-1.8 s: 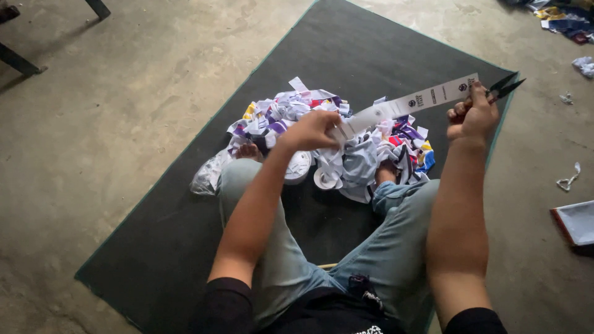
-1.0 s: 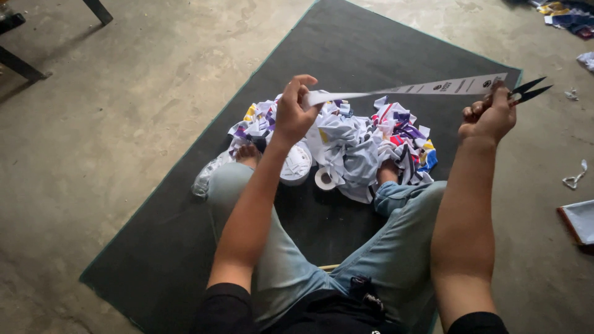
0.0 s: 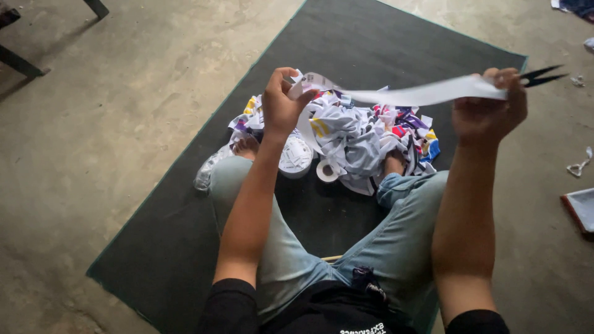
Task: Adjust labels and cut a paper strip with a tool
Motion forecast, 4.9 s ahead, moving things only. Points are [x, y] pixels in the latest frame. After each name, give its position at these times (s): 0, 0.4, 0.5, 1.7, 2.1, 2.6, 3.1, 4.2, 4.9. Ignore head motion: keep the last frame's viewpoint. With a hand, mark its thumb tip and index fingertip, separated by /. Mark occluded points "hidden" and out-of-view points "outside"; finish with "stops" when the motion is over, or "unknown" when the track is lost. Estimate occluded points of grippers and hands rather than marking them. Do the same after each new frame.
white printed label strip: [390, 96] [366, 112] [363, 109] [343, 119] [337, 130] [345, 123] [347, 136] [363, 145] [344, 118]
thread snips with black blades: [535, 78] [458, 80] [442, 81] [368, 119] [352, 127] [387, 110] [386, 112] [385, 121] [384, 110]
left hand: [319, 90]/[297, 78] [334, 109]/[323, 75] [336, 113]/[328, 78] [339, 102]/[337, 103] [337, 107]/[333, 112] [333, 118]/[341, 104] [328, 103]/[338, 79] [356, 154]/[357, 142] [337, 105]/[332, 114]
right hand: [512, 79]/[502, 87] [430, 84]/[437, 83] [418, 88]/[426, 85] [340, 125]/[346, 97] [333, 138]/[337, 132] [364, 120]/[364, 111] [359, 119]/[361, 98] [369, 138]/[363, 133] [357, 115]/[357, 98]

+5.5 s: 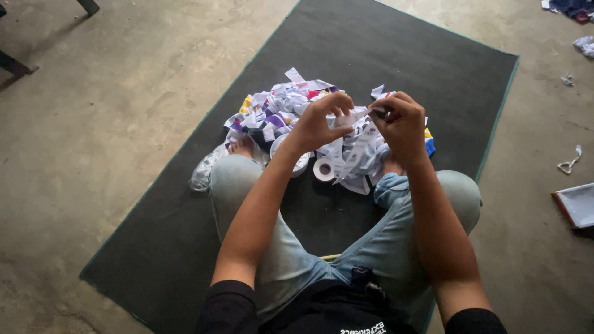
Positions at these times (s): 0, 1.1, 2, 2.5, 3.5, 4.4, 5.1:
white printed label strip: [357, 135] [326, 113] [351, 128] [363, 141] [372, 138] [336, 135] [343, 142]
thread snips with black blades: [381, 111] [384, 117] [392, 114] [396, 112] [410, 104] [381, 111] [378, 107]
left hand: [354, 128]/[354, 107] [316, 84]/[321, 75] [350, 119]/[347, 89] [339, 143]/[350, 125] [354, 122]/[362, 107] [338, 104]/[343, 99] [345, 105]/[348, 103]
right hand: [369, 113]/[371, 107] [369, 108]/[371, 103] [361, 112]/[356, 98] [361, 126]/[353, 116] [375, 119]/[367, 110] [356, 108]/[353, 100] [356, 112]/[356, 110]

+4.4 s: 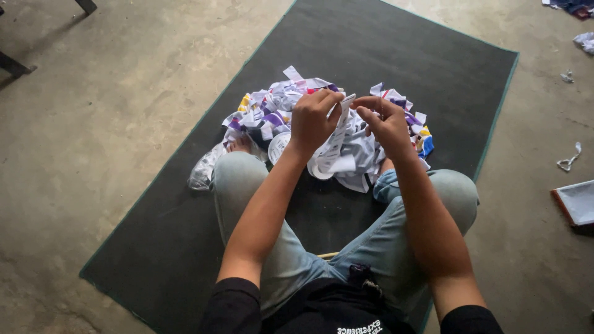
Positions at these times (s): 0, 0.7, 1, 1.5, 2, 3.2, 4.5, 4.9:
white printed label strip: [336, 135] [343, 142] [345, 139] [344, 141] [339, 132] [360, 147] [361, 140] [354, 145]
thread snips with black blades: [381, 110] [378, 106] [377, 107] [377, 110] [359, 122] [376, 114] [393, 104] [400, 107]
left hand: [338, 104]/[343, 99] [345, 105]/[348, 103] [342, 105]/[346, 101] [342, 105]/[347, 99] [319, 101]/[324, 95] [349, 121]/[354, 117] [364, 130]/[360, 128] [360, 127]/[358, 111]
right hand: [356, 107]/[353, 99] [356, 111]/[356, 109] [354, 112]/[356, 113] [352, 114]/[355, 115] [338, 132]/[346, 134] [352, 127]/[357, 130] [366, 108]/[368, 108] [370, 107]/[373, 104]

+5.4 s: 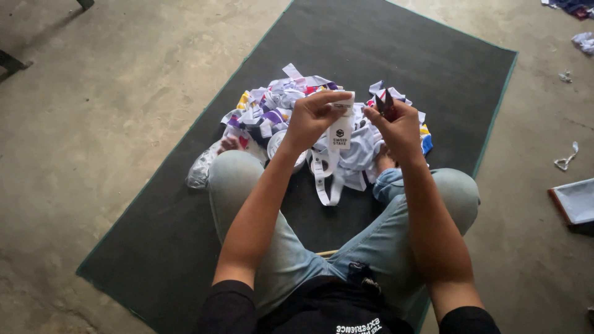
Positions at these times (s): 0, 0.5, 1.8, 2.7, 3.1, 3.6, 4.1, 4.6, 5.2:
white printed label strip: [339, 144] [337, 147] [342, 151] [340, 154] [340, 156] [341, 157] [339, 159] [334, 164] [358, 157]
thread snips with black blades: [386, 106] [364, 117] [365, 121] [364, 122] [364, 121] [364, 125] [363, 118] [389, 102] [409, 101]
small cut white label piece: hidden hidden hidden hidden hidden hidden hidden [350, 145] [292, 176]
left hand: [345, 110]/[352, 94] [344, 126]/[351, 94] [351, 133]/[359, 101] [351, 135]/[360, 102] [351, 137]/[359, 104] [353, 139]/[362, 107] [351, 137]/[360, 105] [356, 137]/[365, 107] [291, 169]/[286, 171]
right hand: [363, 109]/[370, 112] [364, 113]/[368, 132] [363, 129]/[367, 131] [367, 127]/[367, 132] [367, 127]/[368, 131] [364, 130]/[368, 135] [365, 127]/[370, 128] [366, 112]/[378, 112] [378, 113]/[389, 109]

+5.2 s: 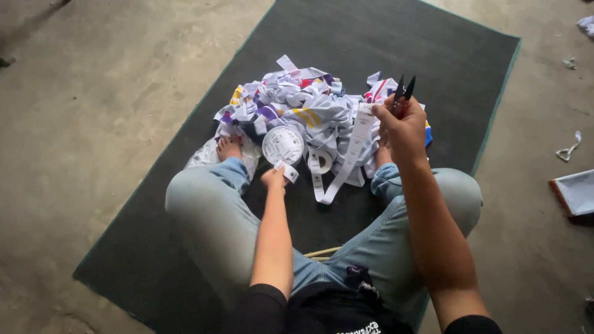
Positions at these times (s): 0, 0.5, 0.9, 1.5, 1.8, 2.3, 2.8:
white printed label strip: [351, 156] [349, 152] [341, 149] [337, 153] [325, 136] [318, 138] [330, 144]
thread snips with black blades: [402, 96] [410, 110] [398, 105] [378, 99] [350, 121] [354, 120] [350, 131]
small cut white label piece: [287, 172] [273, 149] hidden hidden hidden hidden hidden
left hand: [286, 164]/[281, 166] [280, 147]/[274, 147] [296, 117]/[292, 115] [344, 102]/[344, 88] [320, 96]/[322, 82] [327, 127]/[327, 89] [338, 139]/[341, 94]
right hand: [370, 110]/[382, 105] [379, 119]/[389, 118] [370, 114]/[379, 111] [354, 112]/[362, 106] [331, 137]/[334, 129] [347, 126]/[359, 124] [346, 132]/[350, 133]

